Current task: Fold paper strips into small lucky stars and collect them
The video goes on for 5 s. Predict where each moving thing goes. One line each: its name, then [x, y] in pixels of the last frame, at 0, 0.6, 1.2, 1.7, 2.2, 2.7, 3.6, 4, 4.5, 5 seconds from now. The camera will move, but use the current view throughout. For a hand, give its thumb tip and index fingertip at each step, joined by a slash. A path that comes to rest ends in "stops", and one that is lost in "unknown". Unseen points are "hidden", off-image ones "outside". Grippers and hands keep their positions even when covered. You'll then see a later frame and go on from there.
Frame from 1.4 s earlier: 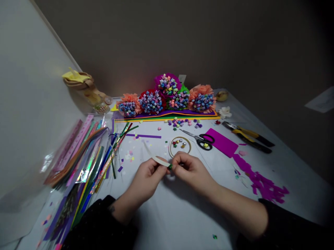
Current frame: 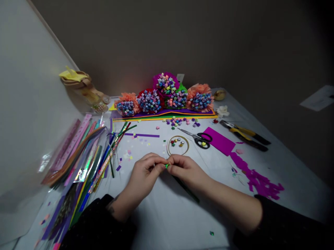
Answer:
shiny green paper strip: [168, 167] [168, 164] [167, 166] [166, 164] [167, 164] [168, 165] [168, 175] [165, 166] stops
left hand: [162, 164]/[168, 166] [164, 164]/[164, 170] [163, 164]/[163, 170] [163, 163]/[164, 170] [164, 165]/[163, 173] [164, 167]/[164, 170] [165, 168]/[164, 175] [161, 162]/[161, 169] stops

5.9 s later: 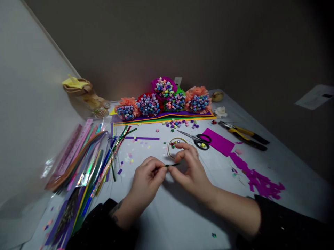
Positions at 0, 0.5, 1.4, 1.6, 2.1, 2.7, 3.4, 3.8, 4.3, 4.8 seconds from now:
left hand: [164, 167]/[165, 173] [165, 169]/[166, 174] [166, 169]/[166, 175] [168, 170]/[165, 174] [167, 167]/[166, 173] [167, 168]/[167, 174] [161, 166]/[161, 174] [164, 167]/[170, 164] [164, 168]/[170, 168] [164, 167]/[164, 171]
right hand: [172, 166]/[175, 165] [173, 168]/[173, 171] [173, 170]/[173, 172] [172, 170]/[174, 172] [172, 168]/[172, 171] [172, 174]/[174, 176] [168, 170]/[168, 174] [169, 169]/[173, 174] [169, 170]/[171, 176] [173, 166]/[172, 165]

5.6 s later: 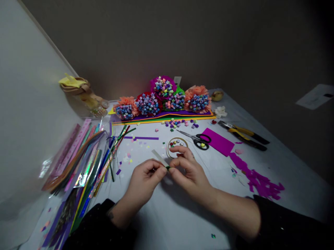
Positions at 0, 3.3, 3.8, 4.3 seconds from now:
shiny green paper strip: [168, 167] hidden [162, 158] [165, 159]
right hand: [173, 169]/[171, 172] [149, 183]/[151, 177] [164, 160]/[166, 161] [169, 160]/[170, 162]

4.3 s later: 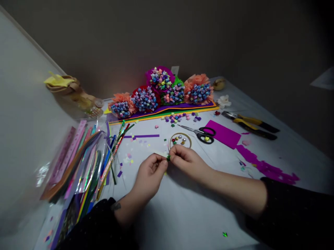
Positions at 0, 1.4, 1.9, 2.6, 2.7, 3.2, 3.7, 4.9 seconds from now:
shiny green paper strip: [168, 158] [170, 167] [168, 161] stops
right hand: [172, 158]/[174, 161] [170, 163]/[171, 166] [169, 162]/[173, 165] [170, 165]/[173, 167] [170, 165]/[172, 166] [178, 151]/[181, 157] [169, 162]/[171, 165] [173, 163]/[172, 165]

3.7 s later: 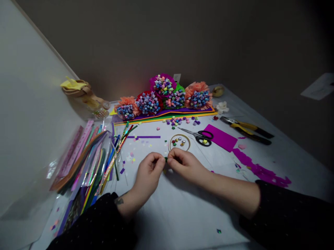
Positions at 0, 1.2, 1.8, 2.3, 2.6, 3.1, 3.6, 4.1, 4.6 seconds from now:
shiny green paper strip: [166, 160] [167, 160] [167, 160] [167, 162] [167, 162] [167, 160] [167, 163] [169, 166] [168, 161]

